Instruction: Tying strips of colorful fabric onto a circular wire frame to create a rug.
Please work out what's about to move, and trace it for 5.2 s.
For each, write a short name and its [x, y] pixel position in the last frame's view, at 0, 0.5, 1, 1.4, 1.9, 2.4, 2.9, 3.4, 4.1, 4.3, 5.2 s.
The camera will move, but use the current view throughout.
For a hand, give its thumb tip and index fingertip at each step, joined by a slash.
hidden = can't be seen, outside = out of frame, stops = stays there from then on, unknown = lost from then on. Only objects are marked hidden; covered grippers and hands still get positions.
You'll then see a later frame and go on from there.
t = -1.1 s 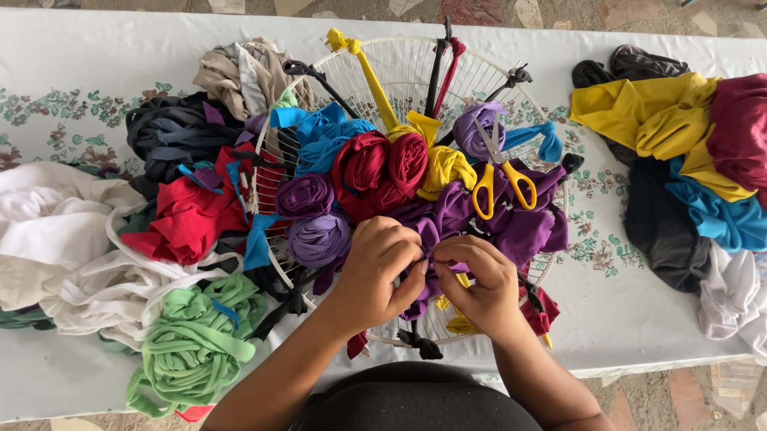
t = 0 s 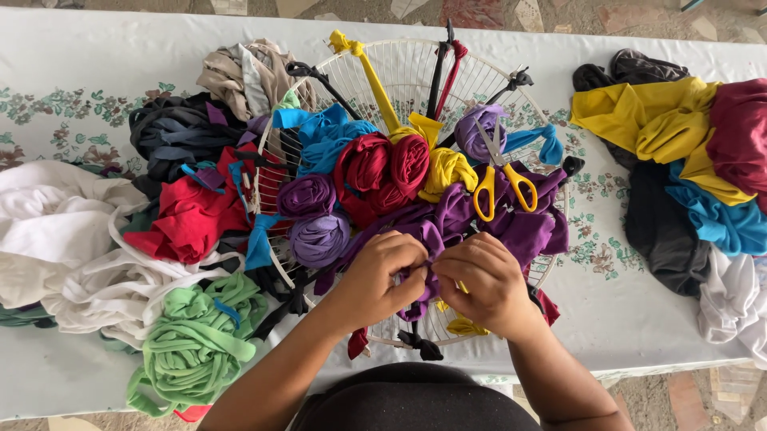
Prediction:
left hand: [423, 275]/[415, 273] [425, 274]/[420, 268] [405, 239]/[403, 249] [422, 241]/[405, 251] [427, 244]/[411, 256] [430, 280]/[425, 249] [412, 271]/[399, 254] [452, 285]/[430, 268] [386, 224]/[376, 239] [406, 237]/[393, 242] [395, 216]/[376, 222]
right hand: [440, 273]/[439, 264] [439, 275]/[441, 261] [508, 226]/[507, 235] [427, 257]/[425, 221] [480, 244]/[488, 244] [463, 260]/[450, 246] [452, 277]/[463, 267] [443, 283]/[455, 269] [484, 264]/[501, 261] [460, 254]/[469, 230] [484, 226]/[503, 181]

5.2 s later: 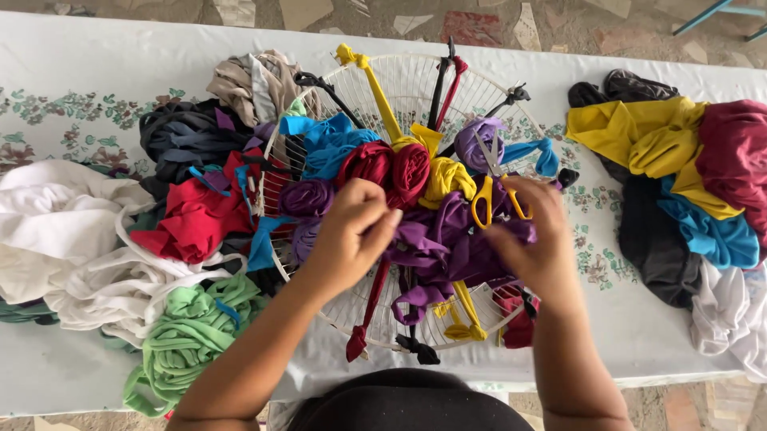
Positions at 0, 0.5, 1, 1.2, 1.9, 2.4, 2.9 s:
long purple fabric strip: [439, 247] [462, 244] [441, 234] [442, 235] [433, 254] stops
left hand: [399, 217]/[381, 222] [426, 275]/[425, 267] [358, 215]/[349, 217] [399, 227]/[401, 212] [422, 237]/[404, 251] [404, 216]/[391, 230] [417, 239]/[404, 245]
right hand: [485, 229]/[504, 186] [537, 203]/[524, 208] [527, 220]/[509, 223] [507, 234]/[487, 230] [442, 273]/[456, 285] [474, 247]/[482, 234] [453, 271]/[456, 285]

